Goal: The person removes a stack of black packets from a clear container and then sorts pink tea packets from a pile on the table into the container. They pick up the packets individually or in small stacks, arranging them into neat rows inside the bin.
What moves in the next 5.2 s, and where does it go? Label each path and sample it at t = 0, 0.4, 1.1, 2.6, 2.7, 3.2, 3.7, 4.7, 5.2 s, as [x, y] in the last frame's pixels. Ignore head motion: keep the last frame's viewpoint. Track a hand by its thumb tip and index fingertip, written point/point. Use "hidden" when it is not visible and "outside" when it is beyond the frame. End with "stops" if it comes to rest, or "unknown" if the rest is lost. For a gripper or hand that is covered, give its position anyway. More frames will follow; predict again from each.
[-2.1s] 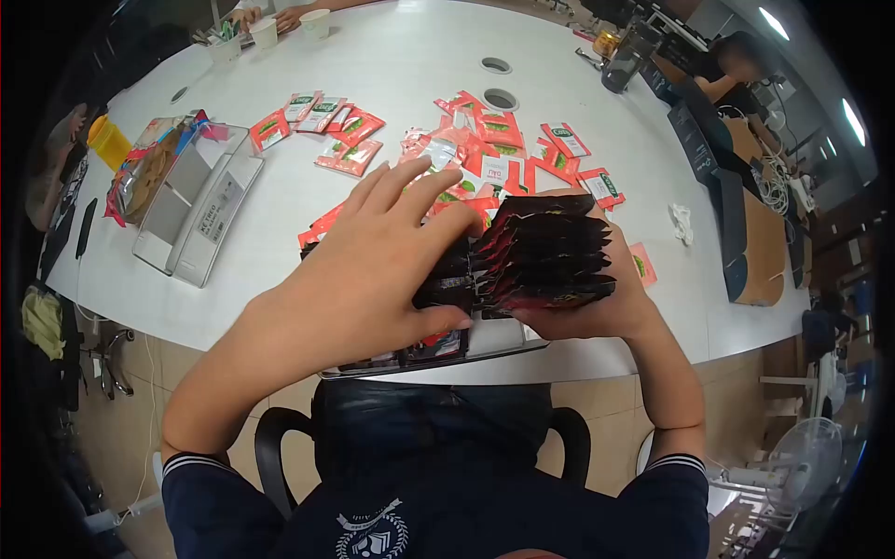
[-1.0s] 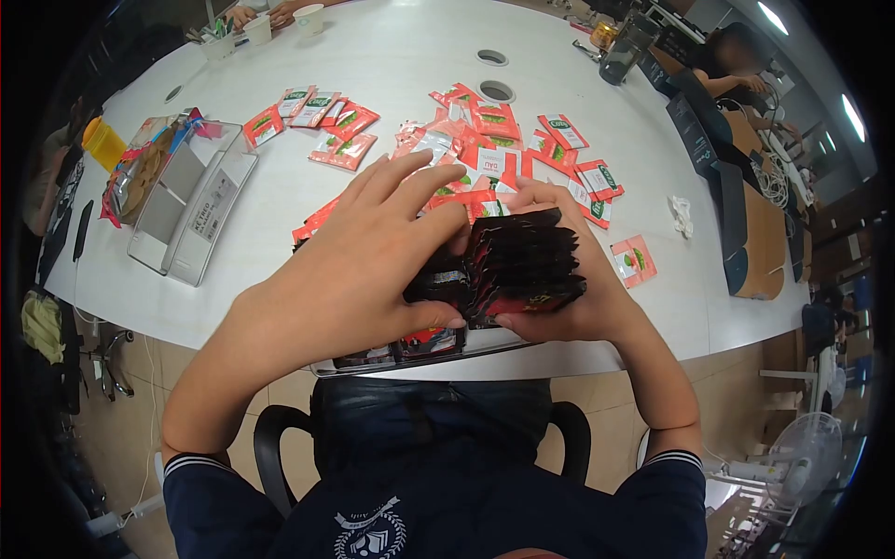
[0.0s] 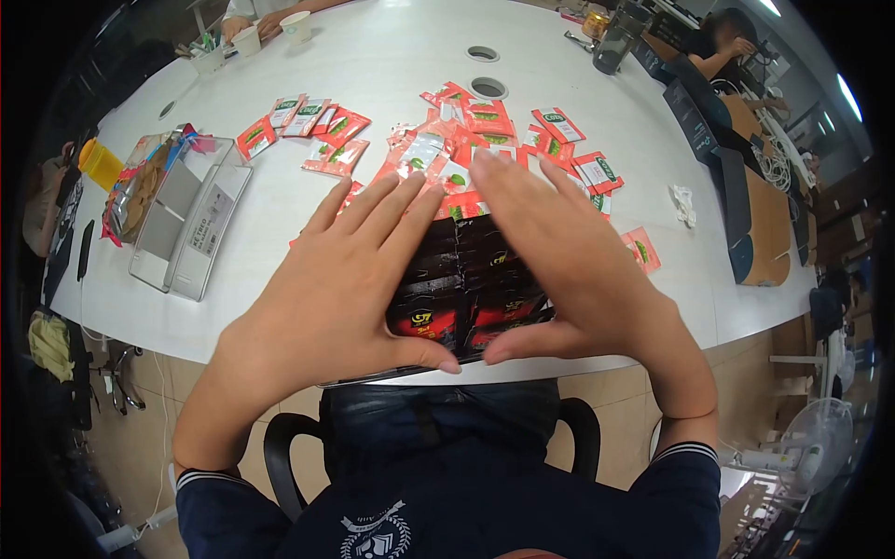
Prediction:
stack of black packets: [501, 279] [494, 283] [495, 288] [513, 350] [513, 350] [513, 350] [513, 350] [499, 279] [635, 303]
clear bin with black packets: [436, 307] [436, 307] [436, 307] [436, 307] [436, 307] [436, 307] [436, 307] [421, 300] [547, 312]
left hand: [441, 361]/[431, 186] [456, 361]/[444, 194] [418, 343]/[406, 309] [338, 381]/[338, 309] [340, 395]/[340, 331] [352, 372]/[346, 329] [347, 359]/[336, 337] [349, 410]/[269, 244] [458, 444]/[379, 218]
right hand: [486, 361]/[483, 173] [472, 327]/[471, 186] [505, 319]/[493, 268] [495, 319]/[506, 215] [495, 324]/[511, 212] [510, 322]/[535, 241] [448, 333]/[458, 304] [518, 370]/[552, 197] [605, 396]/[707, 242]

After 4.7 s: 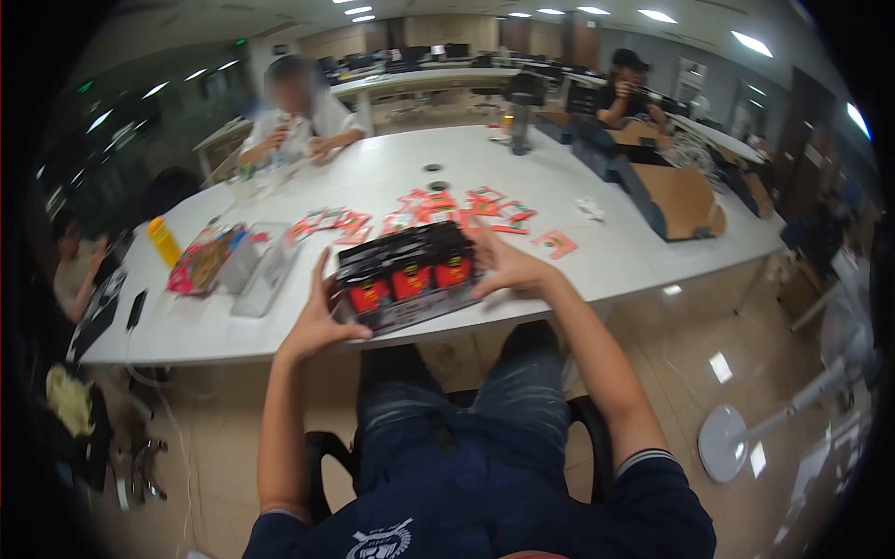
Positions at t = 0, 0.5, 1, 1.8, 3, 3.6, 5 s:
stack of black packets: [447, 254] [521, 234] [696, 252] [608, 202] stops
clear bin with black packets: [410, 282] [472, 254] [658, 245] [619, 229] stops
clear plastic bin: [257, 267] [257, 267] [257, 267] [257, 267] [446, 282] [441, 297] [441, 297]
left hand: [368, 335]/[325, 251] [427, 300]/[380, 203] [331, 338]/[307, 276] [257, 312]/[185, 297] [397, 325]/[370, 242] [355, 217]/[375, 209] [342, 190]/[359, 186]
right hand: [473, 301]/[466, 210] [523, 282]/[545, 186] [675, 276]/[720, 241] [662, 265]/[693, 260] [442, 184]/[439, 180] [438, 195]/[435, 192] [386, 222]/[388, 217]

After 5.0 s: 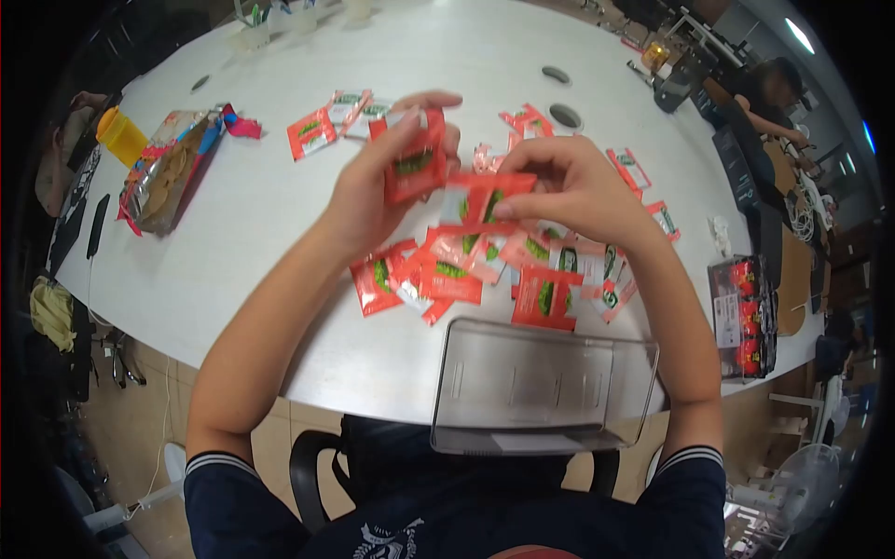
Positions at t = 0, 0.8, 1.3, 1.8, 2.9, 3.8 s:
small stack of pink tea packets: [411, 157] [400, 128] [388, 141] [418, 159] [534, 459] [481, 349]
left hand: [422, 117]/[456, 103] [402, 115]/[422, 110] [403, 127]/[419, 89] [413, 204]/[439, 83] [508, 472]/[571, 374] [454, 389]/[470, 316]
right hand: [499, 212]/[500, 192] [481, 269]/[464, 222] [469, 272]/[452, 250] [484, 144]/[481, 102] [588, 464]/[572, 378] [539, 363]/[547, 356]

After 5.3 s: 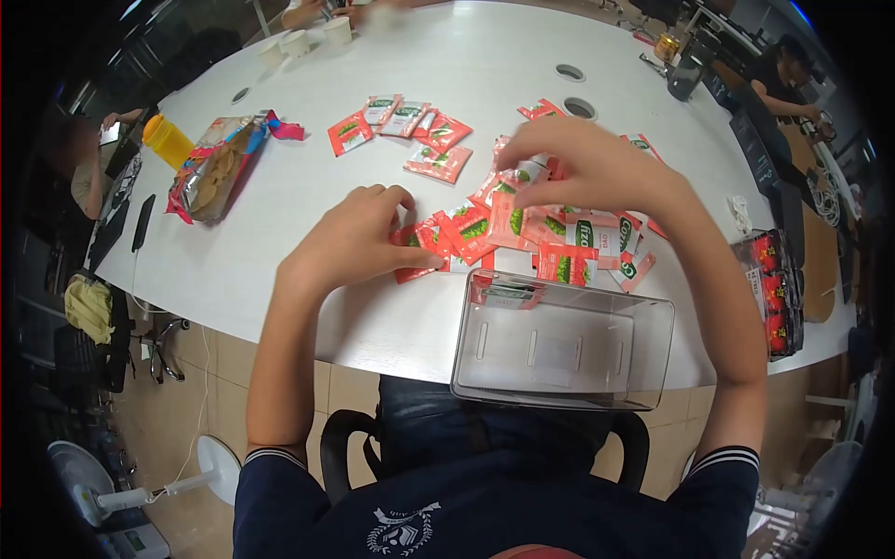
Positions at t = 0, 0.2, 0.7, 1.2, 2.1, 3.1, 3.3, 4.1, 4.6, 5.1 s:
small stack of pink tea packets: [415, 252] [426, 246] [414, 173] [485, 96] [470, 108] [499, 128] [498, 125] [487, 139] [523, 301] [528, 302]
left hand: [433, 266]/[405, 214] [446, 262]/[417, 215] [409, 200]/[417, 161] [445, 76]/[458, 61] [483, 117]/[462, 75] [461, 93]/[495, 79] [426, 101]/[486, 70] [502, 177]/[506, 95] [445, 137]/[499, 70] [491, 317]/[538, 240]
right hand: [523, 210]/[506, 165] [477, 246]/[444, 208] [458, 161]/[440, 119] [518, 109]/[508, 121] [509, 136]/[512, 139] [527, 117]/[524, 117] [530, 116]/[529, 122] [520, 132]/[522, 134] [577, 296]/[579, 289] [538, 315]/[546, 314]

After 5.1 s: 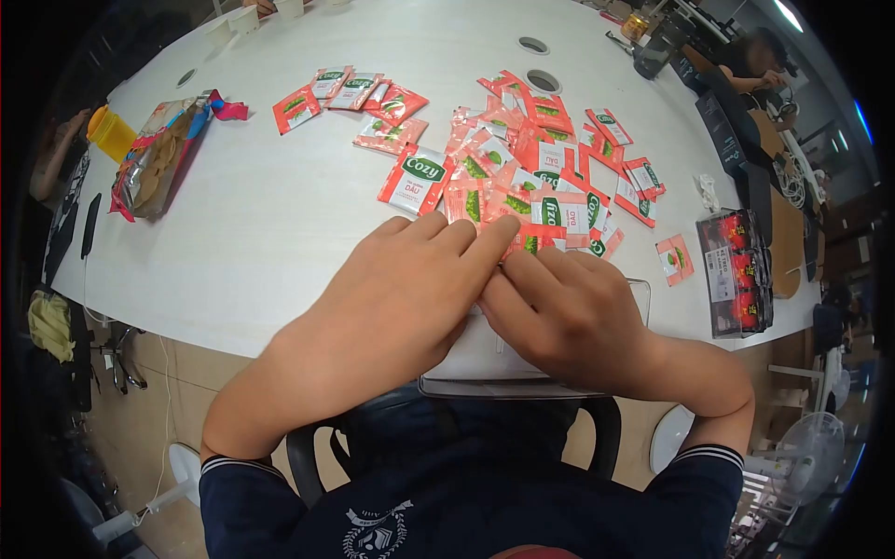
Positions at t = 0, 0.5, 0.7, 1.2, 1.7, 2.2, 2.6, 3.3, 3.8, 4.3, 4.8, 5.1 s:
small stack of pink tea packets: [498, 288] [500, 286] [470, 286] [470, 286] [470, 286] [470, 286] [470, 286] [470, 286] hidden hidden hidden hidden
pink Cozy tea packet: [417, 180] [417, 180] [417, 180] [418, 174] [277, 82] [328, 91] [362, 100] [476, 301] [486, 294] [494, 289] stops
pink Cozy tea packet: [397, 103] [397, 103] [397, 103] [397, 103] [395, 97] [405, 80] [364, 95] [470, 297] hidden hidden hidden hidden
left hand: [457, 305]/[509, 219] [445, 287]/[487, 218] [478, 324]/[508, 199] [409, 199]/[391, 170] [279, 76]/[301, 51] [327, 59]/[353, 64] [386, 87]/[395, 63] [459, 388]/[476, 194] [447, 300]/[486, 218] [462, 290]/[476, 257] [454, 302]/[486, 241] [453, 301]/[492, 232]
right hand: [510, 301]/[519, 300] [511, 306]/[532, 244] [542, 242]/[562, 179] [433, 186]/[438, 151] [393, 121]/[412, 89] [421, 78]/[414, 83] [414, 95]/[438, 76] [536, 310]/[541, 299] [539, 300]/[545, 240] [507, 318]/[515, 241] [504, 322]/[525, 254] [505, 329]/[522, 250]

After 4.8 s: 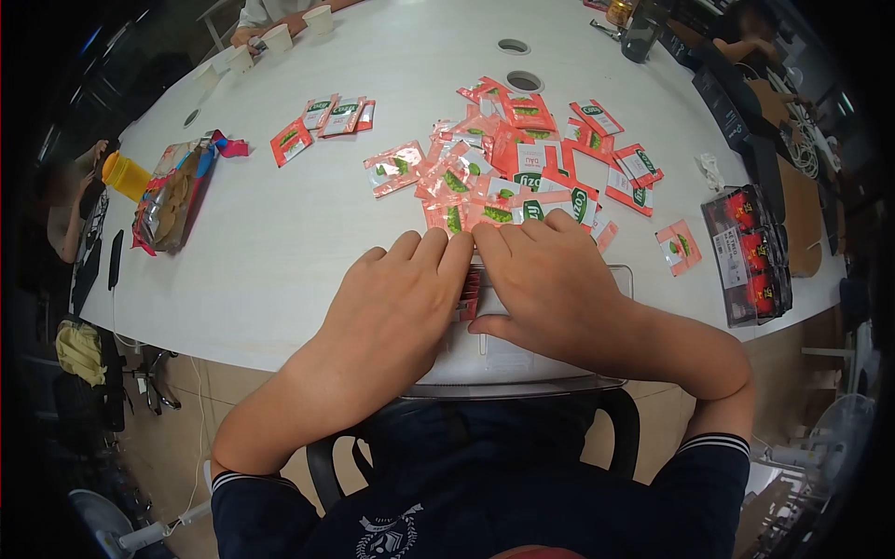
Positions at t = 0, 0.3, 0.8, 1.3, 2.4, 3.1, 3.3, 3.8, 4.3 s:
pink Cozy tea packet: [471, 291] [470, 292] [440, 301] [440, 301] hidden hidden hidden hidden hidden
small stack of pink tea packets: [291, 143] [291, 143] [297, 120] [303, 118] [348, 132] [377, 124] [390, 120] [375, 125] [389, 130]
pink Cozy tea packet: hidden hidden hidden hidden [314, 131] [347, 120] [363, 113] [390, 74] [360, 127]
left hand: [432, 310]/[454, 249] [430, 310]/[458, 240] [312, 133]/[288, 96] [302, 118]/[295, 114] [321, 127]/[349, 81] [385, 164]/[331, 68] [377, 154]/[362, 88] [359, 124]/[367, 104] [364, 127]/[362, 97]
right hand: [487, 326]/[497, 258] [485, 334]/[492, 254] [568, 182]/[568, 121] [471, 113]/[479, 106] [333, 148]/[373, 151] [350, 111]/[384, 110] [381, 94]/[403, 100] [427, 37]/[396, 49] [374, 65]/[358, 71]

